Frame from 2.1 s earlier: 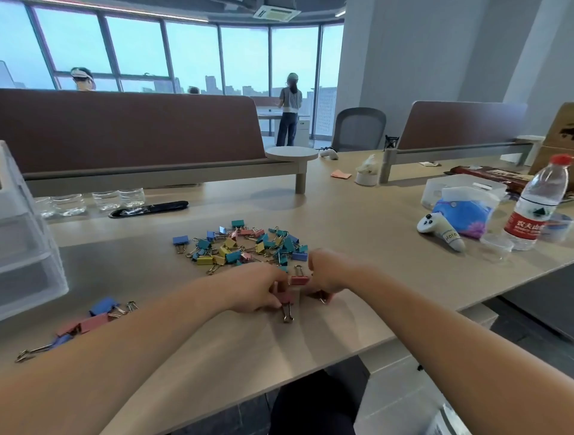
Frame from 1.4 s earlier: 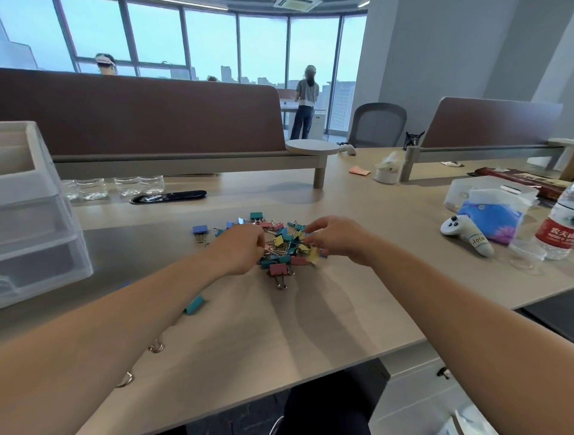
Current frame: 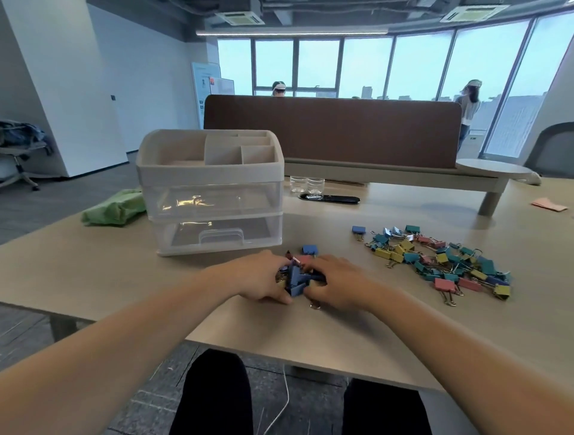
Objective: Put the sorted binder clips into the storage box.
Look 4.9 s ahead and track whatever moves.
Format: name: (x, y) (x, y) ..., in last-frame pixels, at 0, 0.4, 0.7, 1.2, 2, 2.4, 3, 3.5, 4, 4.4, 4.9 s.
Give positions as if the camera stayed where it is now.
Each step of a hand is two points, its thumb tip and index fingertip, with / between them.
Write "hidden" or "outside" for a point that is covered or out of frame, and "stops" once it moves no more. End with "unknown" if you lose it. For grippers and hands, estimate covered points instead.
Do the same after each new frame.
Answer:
bunch of yellow binder clips: hidden (358, 277) (366, 276) (366, 276) (367, 276) (377, 281) (393, 288) (397, 281) (413, 240) (400, 246) (394, 242)
bunch of blue binder clips: (296, 278) (314, 270) (325, 263) (341, 271) (346, 271) (351, 274) (356, 267) (346, 274) (336, 280) stops
left hand: (294, 302)/(296, 273) (315, 279)/(304, 269) (326, 267)/(319, 267) (331, 247)/(336, 247) (344, 269)/(336, 265) (341, 293)/(340, 282) (360, 257)/(354, 262) (370, 257)/(381, 253) (389, 239)/(375, 242) (393, 254)/(376, 249) (392, 243)/(379, 238)
right hand: (304, 287)/(297, 258) (346, 259)/(352, 260) (363, 241)/(365, 247) (383, 220)/(379, 237) (363, 278)/(347, 267) (373, 271)/(373, 267) (408, 274)/(391, 266) (389, 283)/(386, 278) (409, 245)/(406, 239) (409, 246)/(401, 245) (396, 255)/(407, 257)

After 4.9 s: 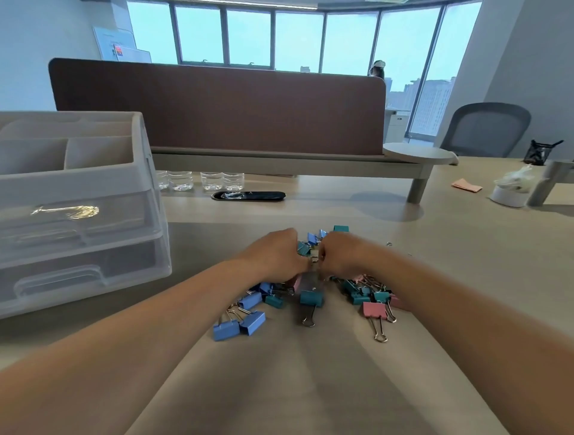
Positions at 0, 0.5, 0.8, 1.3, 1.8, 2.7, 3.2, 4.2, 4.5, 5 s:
bunch of yellow binder clips: (318, 260) (326, 256) (328, 249) (329, 253) (325, 256) (298, 235) (293, 232) (221, 230) (76, 187) (33, 181)
bunch of yellow binder clips: (317, 255) (336, 244) (347, 238) (341, 246) (341, 250) (342, 238) (330, 237) (299, 234) (192, 201) (157, 203)
yellow binder clip: hidden hidden hidden hidden hidden (326, 258) (313, 250) (279, 230) (208, 259) (62, 319)
left hand: (312, 260)/(296, 254) (314, 244)/(307, 243) (329, 260)/(321, 253) (331, 263)/(323, 258) (318, 266)/(315, 259) (303, 246)/(290, 247) (301, 241)/(290, 243) (239, 237)/(219, 247) (124, 198)/(93, 214) (70, 190)/(63, 204)
right hand: (318, 272)/(332, 273) (342, 238)/(352, 242) (347, 242)/(338, 239) (338, 257)/(338, 256) (334, 262)/(343, 259) (331, 247)/(345, 248) (317, 251)/(333, 252) (277, 249)/(296, 249) (187, 210)/(205, 216) (136, 219)/(155, 224)

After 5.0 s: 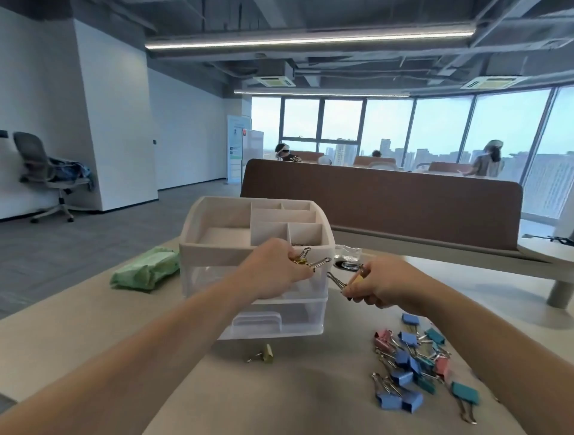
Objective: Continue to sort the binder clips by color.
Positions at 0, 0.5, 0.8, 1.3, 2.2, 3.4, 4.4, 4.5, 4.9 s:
bunch of yellow binder clips: (302, 260) (284, 217) (269, 191) (264, 198) (262, 201) hidden hidden hidden hidden
bunch of yellow binder clips: (353, 281) (325, 228) (297, 198) (275, 195) (267, 201) hidden hidden hidden hidden
left hand: (312, 266)/(302, 273) (291, 219)/(286, 225) (275, 197)/(263, 204) (257, 200)/(256, 203) (259, 200)/(258, 204) (274, 301)/(277, 312) (336, 352)/(335, 350) (351, 351)/(351, 351) (422, 352)/(430, 357)
right hand: (341, 291)/(351, 296) (316, 239)/(325, 241) (287, 209)/(298, 214) (273, 201)/(277, 201) (265, 205)/(268, 202) (291, 278)/(296, 288) (393, 362)/(385, 362) (400, 359)/(392, 358) (464, 369)/(458, 374)

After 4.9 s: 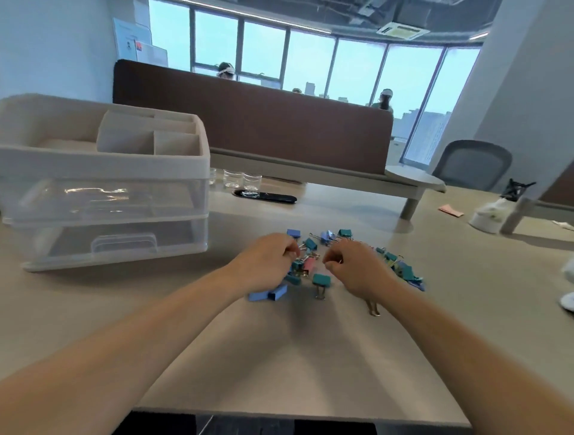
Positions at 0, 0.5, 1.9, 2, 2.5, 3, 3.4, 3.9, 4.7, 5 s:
handful of yellow binder clips: hidden hidden (377, 257) (378, 254) (382, 249) (387, 245) (400, 253) (385, 252) (233, 179) (164, 118)
handful of yellow binder clips: (422, 295) (429, 291) (432, 267) (437, 263) (415, 267) (420, 259) (431, 250) (429, 249) (244, 176) (171, 111)
left hand: (292, 249)/(299, 253) (386, 266)/(386, 269) (380, 265)/(372, 263) (380, 261)/(376, 256) (387, 248)/(385, 251) (392, 248)/(392, 247) (406, 254)/(404, 254) (389, 241)/(388, 243) (233, 163)/(237, 170) (167, 99)/(164, 105)
right hand: (326, 259)/(322, 264) (419, 290)/(415, 285) (427, 275)/(430, 272) (427, 272)/(432, 267) (407, 278)/(406, 276) (414, 260)/(417, 265) (421, 253)/(424, 260) (420, 249)/(421, 255) (246, 169)/(246, 184) (176, 109)/(178, 125)

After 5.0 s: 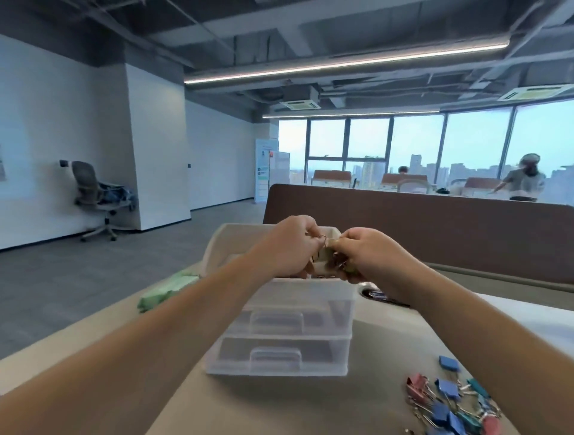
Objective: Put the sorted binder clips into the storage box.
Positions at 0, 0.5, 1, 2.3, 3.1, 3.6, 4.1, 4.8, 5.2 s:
handful of yellow binder clips: (320, 251) (289, 218) (283, 222) (283, 228) hidden hidden hidden hidden hidden
handful of yellow binder clips: (339, 260) (298, 218) (291, 224) (290, 229) hidden hidden hidden hidden hidden
bunch of blue binder clips: (446, 417) (446, 417) (446, 417) (446, 417) (446, 417) hidden hidden hidden (455, 405)
left hand: (323, 235)/(321, 241) (289, 210)/(290, 212) (277, 220)/(274, 216) (281, 217)/(283, 220) (434, 303)/(424, 319) outside outside outside/(433, 434) (432, 402)/(432, 396)
right hand: (330, 243)/(331, 256) (301, 210)/(299, 221) (293, 225)/(298, 230) (294, 226)/(290, 223) (421, 299)/(428, 310) outside outside (473, 418)/(472, 406) (461, 415)/(461, 415)

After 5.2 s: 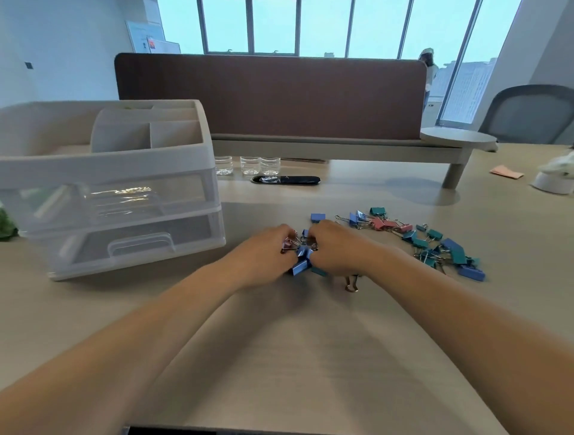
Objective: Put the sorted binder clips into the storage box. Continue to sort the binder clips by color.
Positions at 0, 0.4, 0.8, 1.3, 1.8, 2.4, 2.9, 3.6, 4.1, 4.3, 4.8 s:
bunch of blue binder clips: (299, 261) (295, 254) (298, 250) (299, 256) (274, 227) (300, 208) (309, 227) (306, 219) (223, 142) (160, 89) (118, 80)
bunch of blue binder clips: (310, 244) (311, 245) (311, 235) (323, 248) (312, 264) (343, 213) (340, 216) (344, 213) (280, 136) (214, 88) (145, 69)
left hand: (291, 247)/(294, 243) (300, 251)/(301, 245) (306, 247)/(298, 247) (312, 262)/(301, 257) (286, 226)/(284, 233) (307, 219)/(304, 214) (312, 237)/(311, 232) (308, 223)/(309, 221) (244, 153)/(235, 150) (186, 102)/(178, 104) (136, 93)/(130, 91)
right hand: (315, 250)/(316, 251) (305, 255)/(315, 253) (307, 231)/(320, 225) (304, 261)/(313, 251) (299, 284)/(304, 266) (326, 228)/(346, 226) (325, 229)/(342, 229) (326, 223)/(344, 226) (262, 162)/(284, 168) (203, 119)/(232, 127) (148, 100)/(167, 88)

